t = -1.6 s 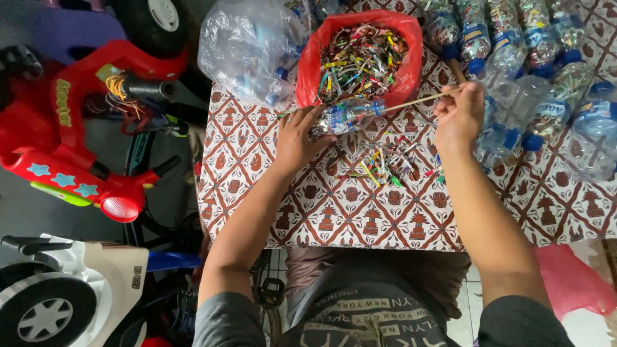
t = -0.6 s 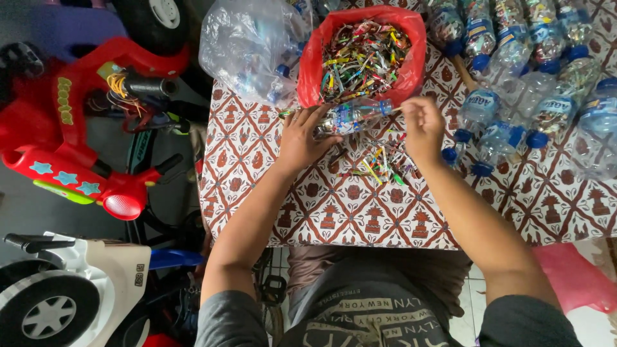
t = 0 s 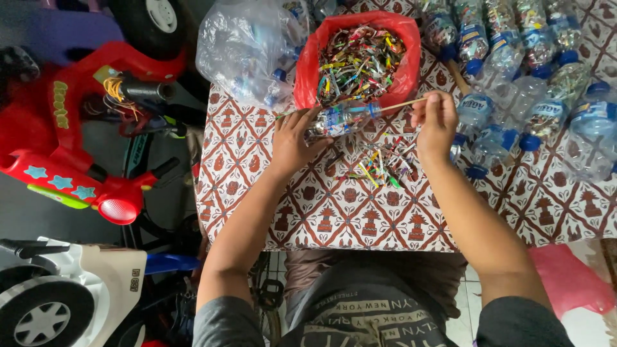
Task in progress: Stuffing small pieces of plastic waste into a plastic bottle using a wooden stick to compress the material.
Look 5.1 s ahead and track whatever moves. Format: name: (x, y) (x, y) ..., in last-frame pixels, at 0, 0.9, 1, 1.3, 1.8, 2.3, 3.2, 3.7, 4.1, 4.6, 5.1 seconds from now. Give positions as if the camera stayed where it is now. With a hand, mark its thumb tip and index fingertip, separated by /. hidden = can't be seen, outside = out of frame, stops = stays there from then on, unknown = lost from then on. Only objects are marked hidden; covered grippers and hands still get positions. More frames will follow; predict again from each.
clear plastic bottle partly filled with scraps: (339, 120) (343, 122) (345, 121) (346, 118) (353, 127) (345, 123) (352, 127) (350, 123) (346, 120) (321, 107) (327, 108)
thin wooden stick: (397, 105) (410, 102) (412, 102) (416, 101) (417, 102) (417, 103) (426, 107) (396, 111) (391, 110) (391, 96) (381, 98)
small bunch of colorful plastic strips: (380, 167) (380, 167) (380, 167) (380, 167) (380, 167) (380, 167) (380, 167) (380, 167) (380, 167) (380, 167) (361, 162)
left hand: (333, 142)/(320, 107) (334, 143)/(322, 110) (338, 143)/(325, 109) (340, 144)/(326, 109) (346, 154)/(329, 122) (339, 149)/(323, 115) (344, 151)/(329, 115) (341, 148)/(325, 113) (339, 145)/(323, 110) (314, 130)/(297, 96) (321, 131)/(301, 97)
right hand: (435, 98)/(425, 97) (387, 114)/(383, 114) (393, 111)/(389, 111) (469, 88)/(456, 91) (400, 108)/(399, 111) (464, 95)/(456, 96) (480, 88)/(468, 89) (418, 99)/(411, 103) (409, 103)/(403, 105) (431, 90)/(431, 92) (345, 171)/(356, 146)

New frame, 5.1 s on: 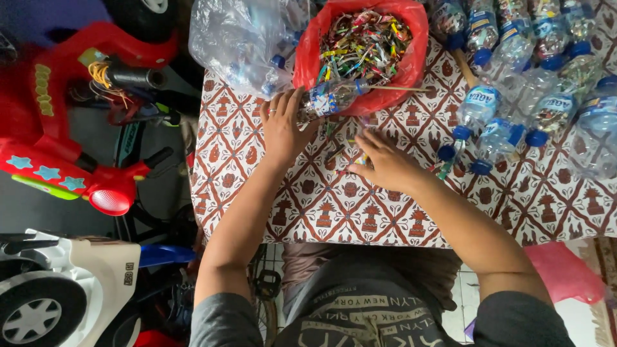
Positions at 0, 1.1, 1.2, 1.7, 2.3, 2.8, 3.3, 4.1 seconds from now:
small bunch of colorful plastic strips: (364, 157) (362, 131) (353, 128) (349, 146) (361, 147) (355, 142) (352, 145) (343, 154)
right hand: (347, 166)/(359, 139) (344, 170)/(336, 164) (339, 162)/(335, 153) (348, 159)/(345, 146) (374, 189)/(353, 133) (360, 150)/(351, 124) (356, 161)/(345, 134) (354, 155)/(343, 152)

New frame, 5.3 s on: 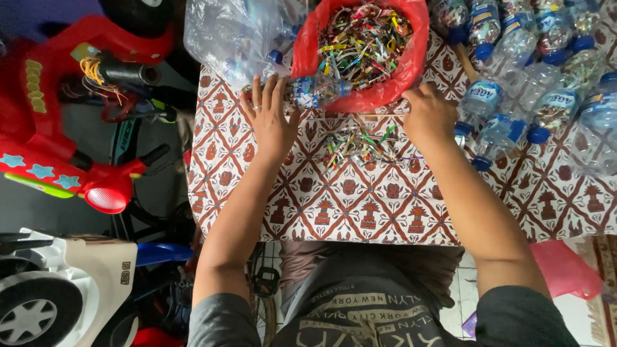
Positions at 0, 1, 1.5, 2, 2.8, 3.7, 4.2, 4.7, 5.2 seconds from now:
clear plastic bottle partly filled with scraps: (309, 92) (318, 95) (320, 96) (327, 101) (331, 107) (330, 105) (332, 109) (330, 104) (333, 111)
thin wooden stick: (388, 115) (417, 115) stops
small bunch of colorful plastic strips: (357, 146) (345, 154) (345, 150) (355, 147) stops
left hand: (298, 111)/(284, 78) (306, 116)/(291, 81) (308, 118)/(294, 81) (312, 122)/(300, 84) (313, 124)/(305, 89) (313, 125)/(305, 88) (317, 129)/(310, 91) (314, 126)/(305, 89) (318, 130)/(312, 93)
right hand: (408, 116)/(403, 100) (362, 158)/(349, 148) (363, 143)/(349, 142) (370, 106)/(376, 98) (366, 120)/(363, 123) (367, 116)/(374, 90) (357, 129)/(364, 121) (368, 113)/(379, 89) (358, 131)/(360, 117)

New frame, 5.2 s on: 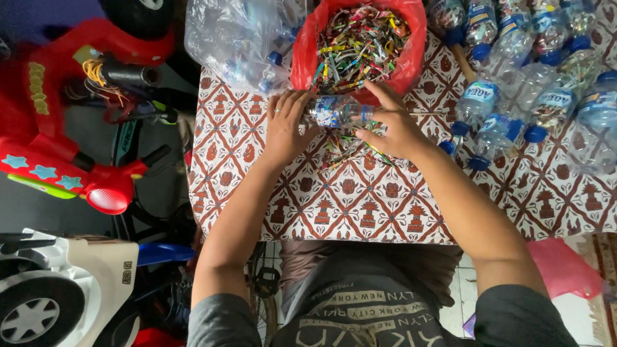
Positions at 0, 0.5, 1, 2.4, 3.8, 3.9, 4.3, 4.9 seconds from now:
clear plastic bottle partly filled with scraps: (333, 111) (330, 105) (331, 111) (321, 96) stops
small bunch of colorful plastic strips: (353, 147) (353, 147) (353, 147) (353, 147) (362, 131) (363, 132) (348, 139) (350, 139)
left hand: (318, 130)/(311, 93) (317, 123)/(305, 91) (318, 130)/(312, 93) (309, 119)/(295, 83) (313, 117)/(294, 82) stops
right hand: (357, 130)/(359, 116) (376, 112)/(376, 96) (365, 132)/(360, 120) (356, 125)/(368, 111) (353, 135)/(364, 97) (350, 144)/(375, 109) (347, 151)/(351, 126) (353, 148)/(347, 129)

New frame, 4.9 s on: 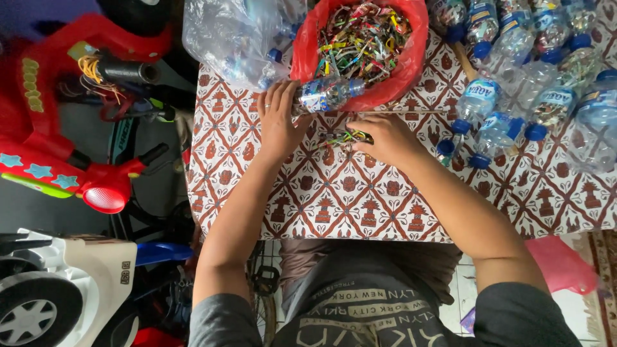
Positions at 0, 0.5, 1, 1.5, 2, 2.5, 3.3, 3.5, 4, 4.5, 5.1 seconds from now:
clear plastic bottle partly filled with scraps: (325, 94) (325, 95) (324, 94) (328, 98) (330, 102) (335, 111) stops
small bunch of colorful plastic strips: (351, 138) (345, 135) (346, 123) (388, 83) (375, 106) (374, 119) (369, 122) (367, 138) stops
left hand: (315, 118)/(297, 82) (315, 119)/(299, 82) (315, 116)/(297, 81) (316, 121)/(302, 85) (316, 123)/(306, 87) (318, 127)/(313, 91) (322, 124)/(308, 87) (322, 127)/(311, 91) (323, 122)/(308, 88) (323, 124)/(307, 87) (325, 127)/(313, 89)
right hand: (353, 146)/(347, 127) (355, 140)/(352, 130) (359, 126)/(356, 122) (388, 91)/(388, 87) (378, 107)/(371, 101) (355, 132)/(362, 113) (377, 107)/(383, 78) (368, 117)/(367, 84) (381, 109)/(392, 76) (379, 105)/(377, 100) (374, 112)/(372, 80)

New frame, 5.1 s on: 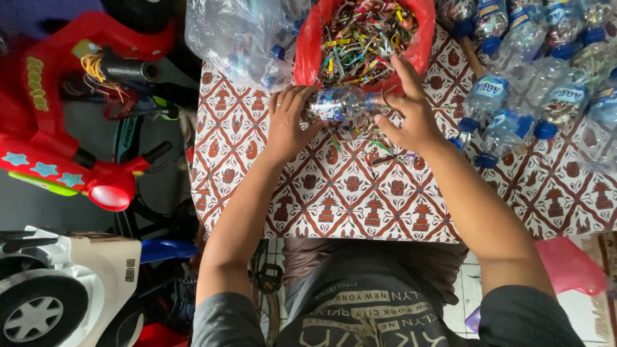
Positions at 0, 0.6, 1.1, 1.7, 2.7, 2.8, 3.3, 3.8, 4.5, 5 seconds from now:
small bunch of colorful plastic strips: (368, 138) (368, 138) (368, 138) (368, 138) (371, 139) (374, 141) (371, 130) (378, 127) (373, 128) (383, 93)
right hand: (378, 110)/(377, 77) (388, 96)/(404, 63) (377, 110)/(376, 107) (391, 108)/(382, 101) (373, 136)/(364, 124) (369, 160)/(366, 132) (380, 139)/(367, 126) (387, 142)/(381, 119) (382, 132)/(380, 133) (395, 96)/(394, 91)

